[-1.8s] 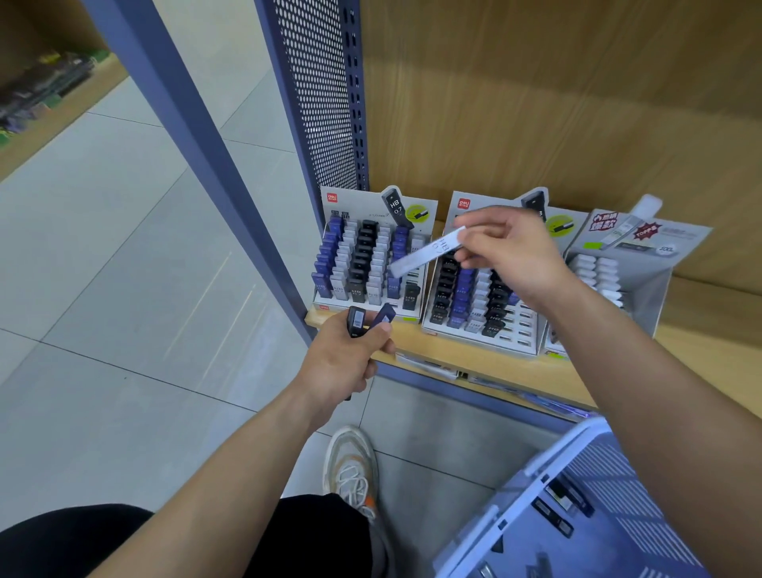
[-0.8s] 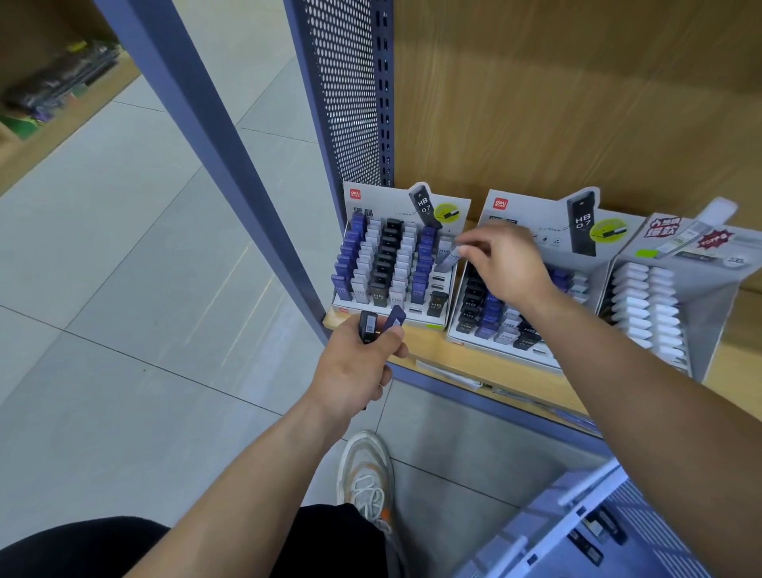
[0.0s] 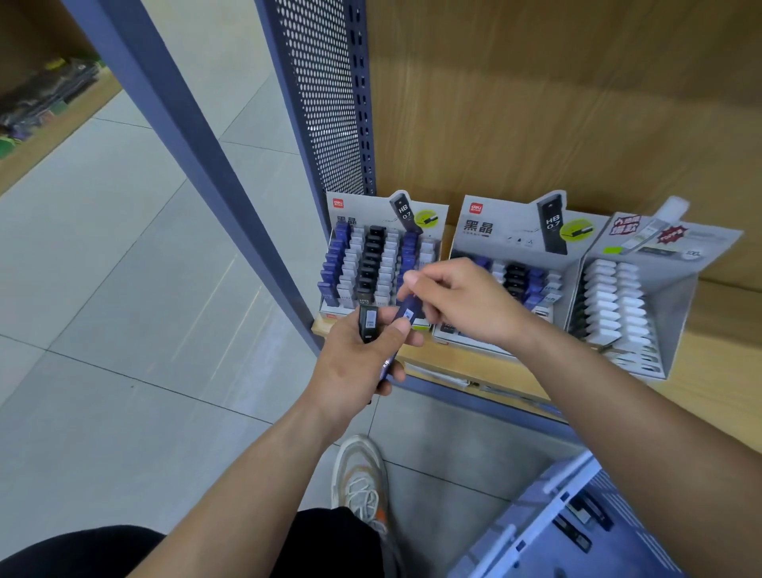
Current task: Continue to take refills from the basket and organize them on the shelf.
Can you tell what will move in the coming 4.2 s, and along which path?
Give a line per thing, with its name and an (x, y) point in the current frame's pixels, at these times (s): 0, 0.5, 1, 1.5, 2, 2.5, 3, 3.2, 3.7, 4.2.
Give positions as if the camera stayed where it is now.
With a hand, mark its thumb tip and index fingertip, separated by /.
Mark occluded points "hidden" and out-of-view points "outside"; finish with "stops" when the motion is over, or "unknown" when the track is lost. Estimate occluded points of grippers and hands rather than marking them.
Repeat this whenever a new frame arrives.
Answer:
blue refill case: (402, 324) (408, 316) (428, 326) (406, 288) (405, 295) stops
black refill case: (369, 323) (350, 316) (346, 320) (352, 320) (351, 316) (356, 311) (381, 302) (401, 309) (431, 277) (435, 284)
left hand: (402, 316)/(408, 318) (394, 318)/(386, 310) (392, 318)/(380, 313) (363, 329)/(370, 323) (353, 317)/(366, 306) (360, 318)/(369, 311) (372, 322)/(382, 312) (396, 326)/(401, 309) (409, 358)/(392, 318) (410, 356)/(398, 320)
right hand: (405, 276)/(406, 306) (450, 300)/(428, 297) (419, 327)/(395, 273) (404, 274)/(405, 271) (408, 282)/(406, 278) (401, 291)/(401, 283) (407, 273)/(396, 268) (403, 291)/(398, 284) (441, 255)/(435, 247) (446, 272)/(442, 264)

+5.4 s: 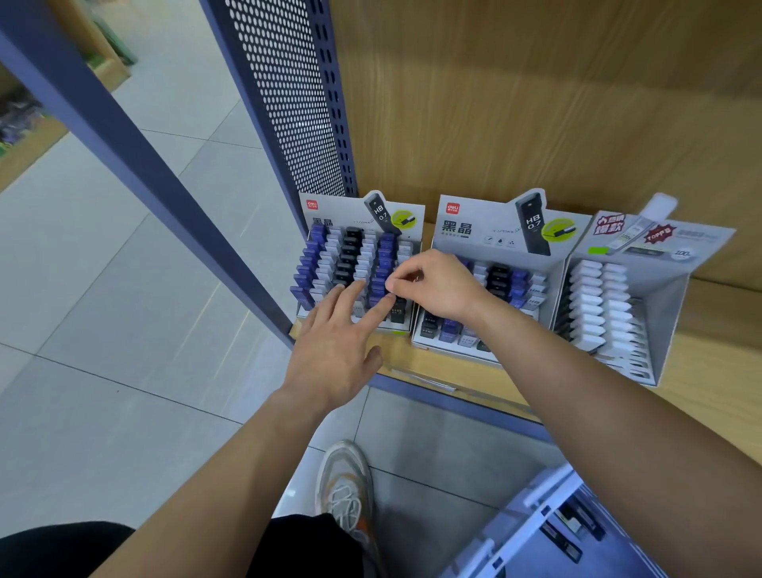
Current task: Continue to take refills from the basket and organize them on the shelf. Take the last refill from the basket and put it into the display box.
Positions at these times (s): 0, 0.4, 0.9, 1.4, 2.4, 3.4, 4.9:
bunch of refill cases: hidden hidden (540, 574) (540, 574) (522, 574) (528, 562) (510, 535)
left hand: (379, 344)/(389, 287) (381, 339)/(385, 284) (500, 512)/(493, 448) outside outside/(498, 552) (519, 573)/(506, 565) (528, 552)/(511, 544)
right hand: (388, 282)/(385, 290) (411, 265)/(410, 283) (667, 486)/(656, 475) outside outside/(580, 571) outside (573, 525)/(586, 494)

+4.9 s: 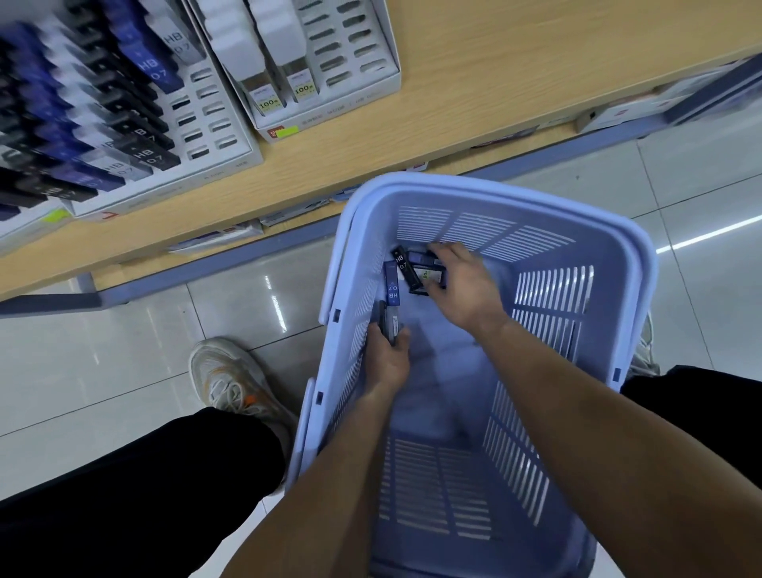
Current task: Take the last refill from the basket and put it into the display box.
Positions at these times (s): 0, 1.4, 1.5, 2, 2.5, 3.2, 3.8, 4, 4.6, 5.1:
bunch of refill cases: (389, 322) (398, 310) (400, 309) (401, 307) (407, 310) (435, 312) (449, 443) (429, 438) (433, 417) (406, 402)
blue refill case: hidden hidden hidden hidden hidden (456, 347) (503, 531) (481, 517) (490, 495) (463, 470)
white-capped clear refill case: hidden hidden hidden hidden (413, 293) (443, 282) (468, 421) (437, 416) (440, 392) (409, 374)
left hand: (403, 327)/(391, 329) (398, 322)/(389, 322) (398, 317)/(392, 318) (407, 317)/(400, 312) (411, 316)/(410, 307) (439, 304)/(434, 291) (475, 488)/(450, 403) (449, 463)/(431, 392) (445, 431)/(446, 394) (420, 414)/(417, 377)
right hand: (428, 281)/(432, 245) (418, 320)/(425, 309) (420, 318)/(423, 311) (422, 317)/(422, 318) (421, 321)/(413, 314) (456, 328)/(442, 320) (499, 526)/(480, 512) (472, 534)/(453, 501) (487, 454)/(452, 406) (468, 445)/(456, 379)

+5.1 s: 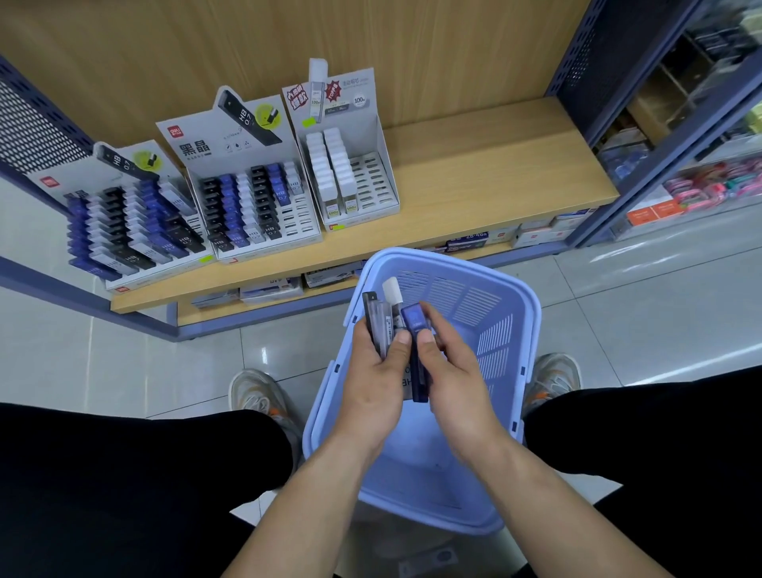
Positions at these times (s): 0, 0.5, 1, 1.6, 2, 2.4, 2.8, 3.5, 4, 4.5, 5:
bunch of refill cases: (393, 334) (387, 336) (379, 333) (358, 313) (332, 286) (301, 271) (244, 245) (185, 265) (98, 285) (69, 273) (69, 270)
light grey refill case: hidden (442, 353) (445, 353) (434, 349) (448, 348) (430, 317) (385, 265) (289, 225) (178, 188) (175, 200) (173, 202)
blue refill case: hidden hidden hidden hidden hidden hidden hidden (214, 277) (134, 294) (100, 273) (103, 271)
blue refill case: (418, 355) (413, 355) (405, 348) (383, 330) (358, 311) (325, 298) (267, 279) (209, 295) (129, 308) (99, 288) (101, 287)
white-capped clear refill case: (394, 304) (384, 307) (375, 302) (355, 283) (331, 251) (305, 230) (244, 203) (182, 237) (90, 258) (52, 246) (53, 244)
left hand: (399, 329)/(398, 313) (402, 328)/(390, 314) (421, 333)/(387, 316) (389, 310)/(374, 294) (371, 285)/(346, 267) (346, 273)/(314, 238) (283, 250)/(253, 215) (224, 265)/(194, 245) (135, 279)/(103, 269) (98, 260)/(63, 251) (104, 261)/(69, 251)
right hand: (418, 331)/(413, 304) (417, 333)/(416, 330) (408, 328)/(405, 331) (442, 288)/(412, 323) (418, 287)/(414, 307) (417, 283)/(381, 288) (382, 266)/(374, 254) (314, 206)/(320, 203) (182, 168)/(180, 164) (181, 183)/(173, 178) (165, 181)/(165, 182)

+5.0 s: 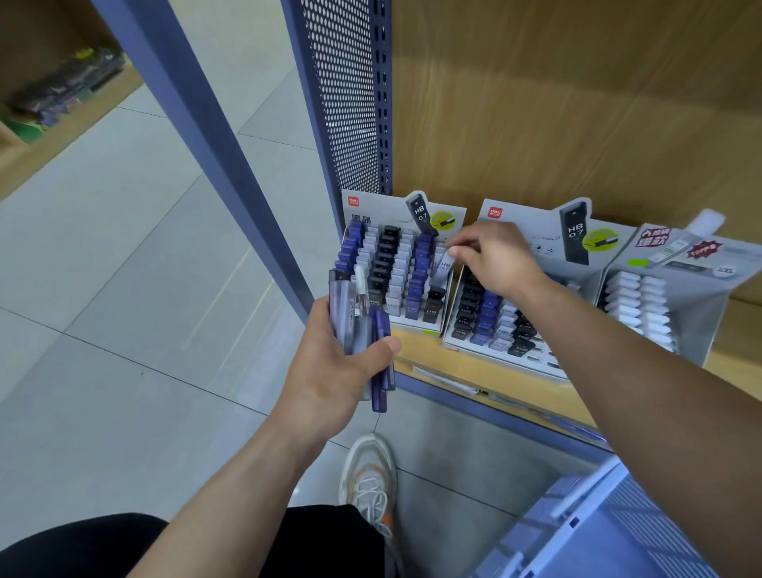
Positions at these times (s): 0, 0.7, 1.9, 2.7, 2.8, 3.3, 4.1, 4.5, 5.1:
bunch of refill cases: (360, 328) (387, 317) (485, 330) (465, 333) (463, 333) (461, 336) (462, 332) (483, 336) (503, 347)
blue refill case: (387, 346) (424, 341) (633, 342) (563, 315) (562, 311) (560, 313) (553, 321) hidden hidden
blue refill case: (377, 361) (409, 354) (501, 370) (482, 373) (480, 372) (478, 374) (480, 370) (501, 377) (522, 383)
white-capped clear refill case: (362, 294) (393, 285) (497, 304) (476, 306) (474, 306) (471, 307) (472, 303) (498, 309) (523, 322)
left hand: (395, 336)/(369, 307) (438, 325)/(403, 293) (530, 346)/(501, 318) (505, 347)/(479, 321) (503, 349)/(478, 321) (503, 349)/(476, 321) (504, 345)/(477, 314) (528, 358)/(502, 319) (548, 369)/(523, 329)
right hand: (451, 249)/(448, 248) (429, 334)/(415, 299) (634, 320)/(608, 308) (570, 310)/(558, 292) (569, 312)/(563, 293) (566, 312)/(561, 302) (559, 314)/(545, 310) (532, 329)/(522, 324) (533, 327)/(533, 332)

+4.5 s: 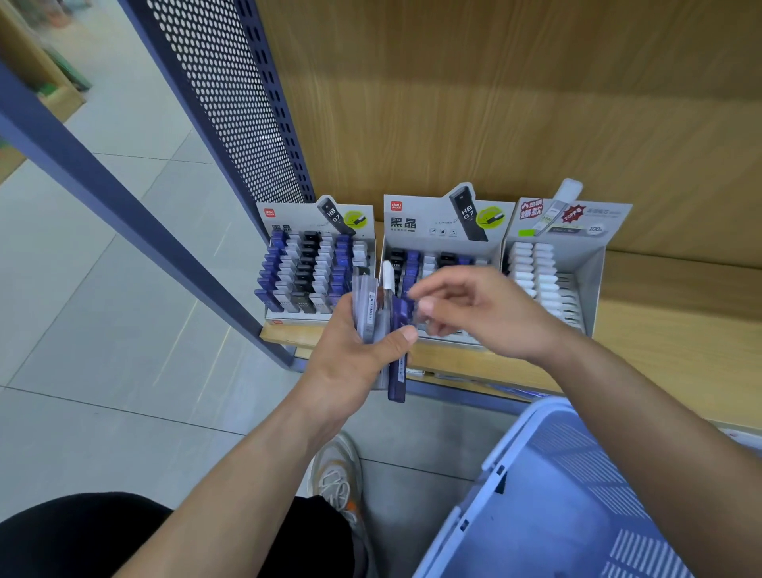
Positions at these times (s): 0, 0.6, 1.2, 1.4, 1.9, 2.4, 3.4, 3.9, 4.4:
bunch of refill cases: (379, 317) (395, 324) (328, 317) (292, 337) (295, 327) (296, 326) (291, 324) (299, 322) (319, 323)
blue refill case: (399, 350) (416, 352) (410, 284) (383, 254) (370, 269) (367, 271) (360, 277) stops
white-capped clear refill case: (388, 291) (409, 299) (343, 299) (306, 320) (309, 308) (310, 307) (305, 307) (314, 303) (354, 302)
left hand: (416, 330)/(396, 300) (431, 336)/(413, 306) (361, 328)/(344, 311) (324, 347)/(307, 330) (326, 336)/(308, 318) (329, 335)/(311, 315) (324, 332)/(306, 315) (332, 330)/(315, 311) (354, 327)/(342, 305)
right hand: (419, 304)/(410, 300) (420, 302)/(418, 306) (427, 255)/(427, 244) (394, 234)/(391, 228) (378, 249)/(375, 244) (373, 252)/(370, 248) (362, 262)/(358, 264) (356, 256)/(348, 256) (353, 276)/(337, 265)

